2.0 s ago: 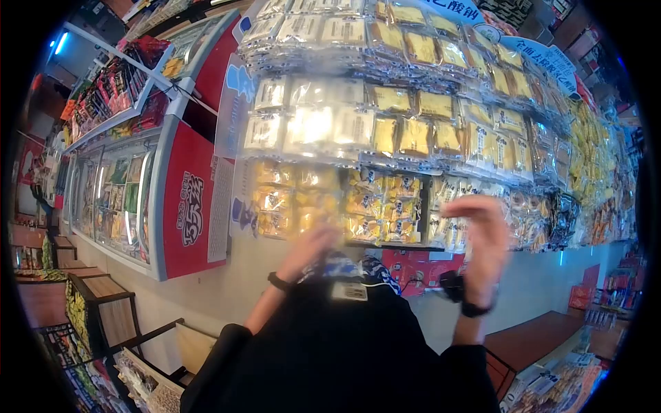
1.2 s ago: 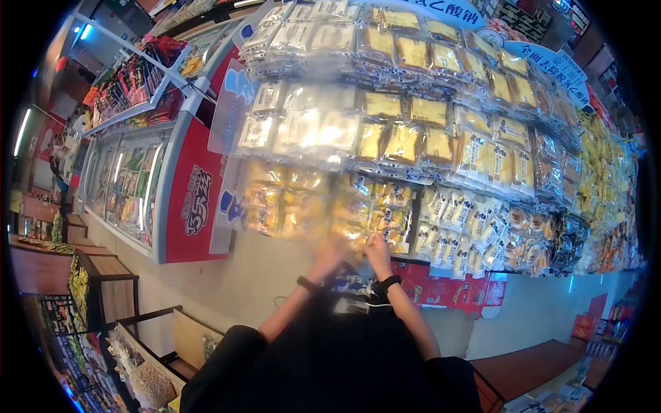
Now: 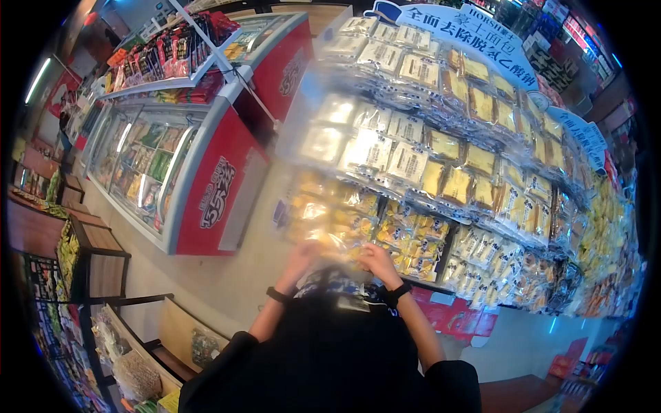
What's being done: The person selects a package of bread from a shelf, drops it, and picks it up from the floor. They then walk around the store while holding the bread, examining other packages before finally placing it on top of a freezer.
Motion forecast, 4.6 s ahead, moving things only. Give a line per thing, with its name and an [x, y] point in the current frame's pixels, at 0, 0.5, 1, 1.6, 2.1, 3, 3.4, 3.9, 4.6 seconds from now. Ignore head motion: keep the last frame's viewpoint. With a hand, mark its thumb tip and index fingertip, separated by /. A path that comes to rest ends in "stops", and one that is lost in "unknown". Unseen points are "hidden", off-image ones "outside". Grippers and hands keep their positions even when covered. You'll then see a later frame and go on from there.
small yellow bread packet: [339, 250] [308, 239] [305, 233] hidden hidden hidden hidden hidden hidden
small yellow bread packet: hidden hidden hidden [386, 258] [401, 250] [370, 220] [361, 208] hidden hidden
left hand: [320, 251]/[324, 248] [294, 255]/[292, 240] [300, 267]/[306, 241] [372, 243]/[377, 233] [392, 249]/[394, 249] [361, 226]/[358, 209] [359, 219]/[356, 199] [377, 237]/[381, 222] [423, 238]/[419, 224]
right hand: [358, 256]/[359, 250] [325, 242]/[334, 235] [325, 235]/[327, 232] [398, 254]/[407, 250] [405, 253]/[408, 247] [377, 228]/[377, 218] [367, 218]/[370, 206] [418, 253]/[421, 245] [446, 251]/[448, 245]

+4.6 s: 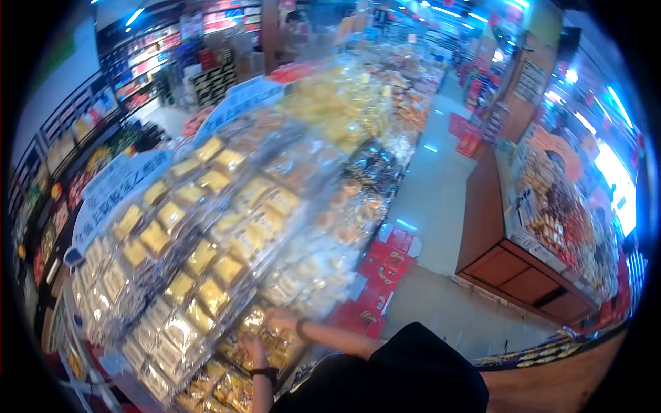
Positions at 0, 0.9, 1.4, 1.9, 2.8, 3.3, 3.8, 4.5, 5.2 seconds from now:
small yellow bread packet: hidden [273, 336] [236, 377] [223, 391] hidden hidden hidden hidden hidden
small yellow bread packet: hidden hidden hidden hidden [239, 352] [245, 396] [239, 409] hidden hidden
left hand: [258, 335]/[247, 330] [257, 345]/[261, 342] [226, 396]/[226, 391] [227, 405]/[216, 396] [228, 351]/[233, 350] [227, 402]/[228, 396] outside/[234, 412] [241, 376]/[242, 367] [273, 350]/[276, 348]
right hand: [270, 324]/[269, 315] [278, 338]/[273, 326] [253, 374]/[249, 366] [235, 390]/[227, 374] [245, 345]/[243, 341] [262, 387]/[251, 384] [254, 402]/[241, 398] [268, 365]/[264, 362] [294, 340]/[289, 335]

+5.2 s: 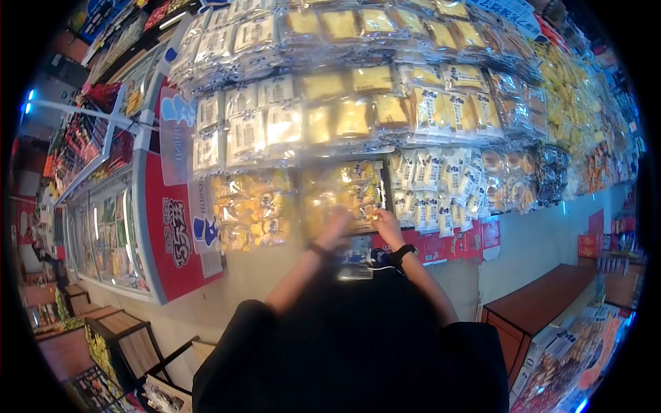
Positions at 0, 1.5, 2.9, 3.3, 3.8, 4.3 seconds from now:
small yellow bread packet: [362, 216] [231, 203] hidden hidden hidden hidden
small yellow bread packet: hidden hidden hidden [338, 223] [331, 220] [270, 217]
left hand: [351, 213]/[353, 213] [225, 214]/[223, 202] [329, 220]/[327, 209] [331, 225]/[325, 222] [321, 217]/[326, 212] [259, 230]/[256, 214]
right hand: [373, 222]/[374, 213] [242, 211]/[241, 197] [344, 222]/[342, 214] [345, 220]/[342, 216] [332, 230]/[337, 222] [285, 224]/[286, 214]

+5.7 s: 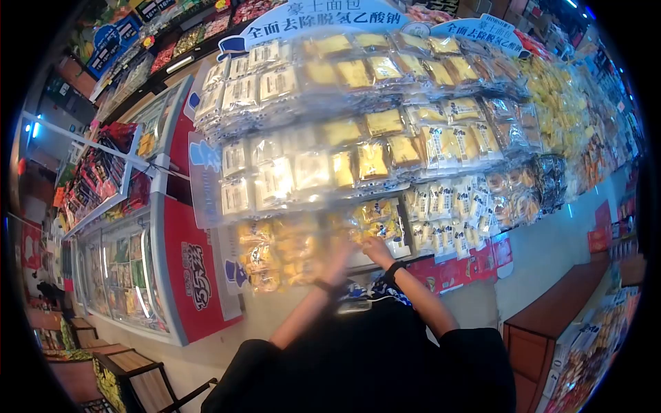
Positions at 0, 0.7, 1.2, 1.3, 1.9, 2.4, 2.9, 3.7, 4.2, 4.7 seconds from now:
small yellow bread packet: hidden [358, 248] [331, 248] [315, 255] [257, 283] [255, 280] hidden hidden hidden hidden
small yellow bread packet: hidden hidden hidden hidden hidden hidden hidden [386, 241] [347, 245] [292, 242]
left hand: [352, 249]/[351, 238] [351, 250]/[351, 250] [321, 261]/[324, 252] [302, 268]/[304, 259] [252, 296]/[251, 287] [256, 294]/[254, 283] [318, 265]/[324, 257] [376, 249]/[379, 252] [343, 259]/[334, 248] [285, 254]/[275, 240]
right hand: [361, 253]/[360, 243] [361, 253]/[361, 244] [351, 262]/[346, 251] [337, 265]/[330, 256] [275, 293]/[269, 285] [268, 288]/[265, 281] [364, 244]/[368, 228] [394, 248]/[394, 239] [366, 249]/[360, 239] [306, 245]/[298, 229]

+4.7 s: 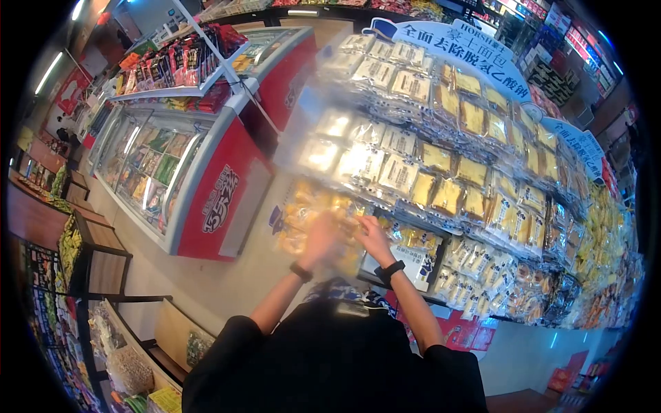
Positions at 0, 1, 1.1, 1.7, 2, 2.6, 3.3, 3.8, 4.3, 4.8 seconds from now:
small yellow bread packet: hidden hidden hidden hidden hidden [313, 278] [313, 278] [313, 278] [308, 287] [297, 284]
left hand: [339, 231]/[336, 214] [260, 244]/[255, 237] [233, 270]/[236, 268] [311, 341]/[309, 342] [298, 324]/[297, 321] [339, 364]/[347, 360] [321, 353]/[328, 349] [305, 342]/[311, 338] stops
right hand: [356, 233]/[358, 216] [392, 243]/[397, 233] [393, 249]/[396, 237] [389, 255]/[389, 251] [374, 277]/[373, 278] [343, 310]/[342, 309] [312, 282]/[312, 275] [314, 275]/[311, 269] [309, 284]/[308, 284] [299, 283]/[298, 281]

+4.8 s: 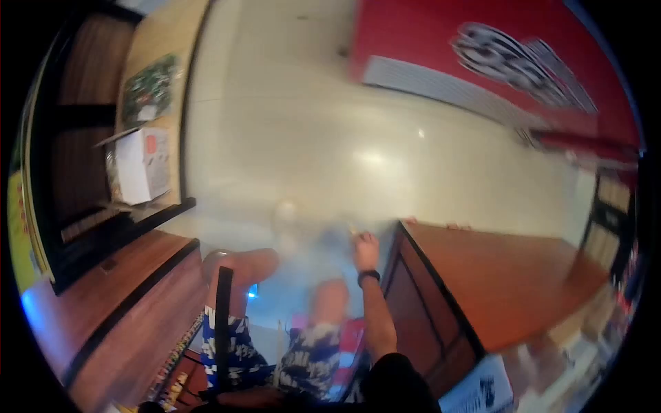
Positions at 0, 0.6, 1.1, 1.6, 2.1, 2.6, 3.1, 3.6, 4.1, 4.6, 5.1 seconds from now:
small yellow bread packet: [351, 233] outside hidden hidden hidden hidden hidden hidden hidden hidden hidden
small yellow bread packet: [352, 246] outside hidden hidden hidden hidden hidden hidden hidden hidden hidden
left hand: [267, 404]/[281, 402] outside unknown
right hand: [355, 245]/[357, 242] outside unknown

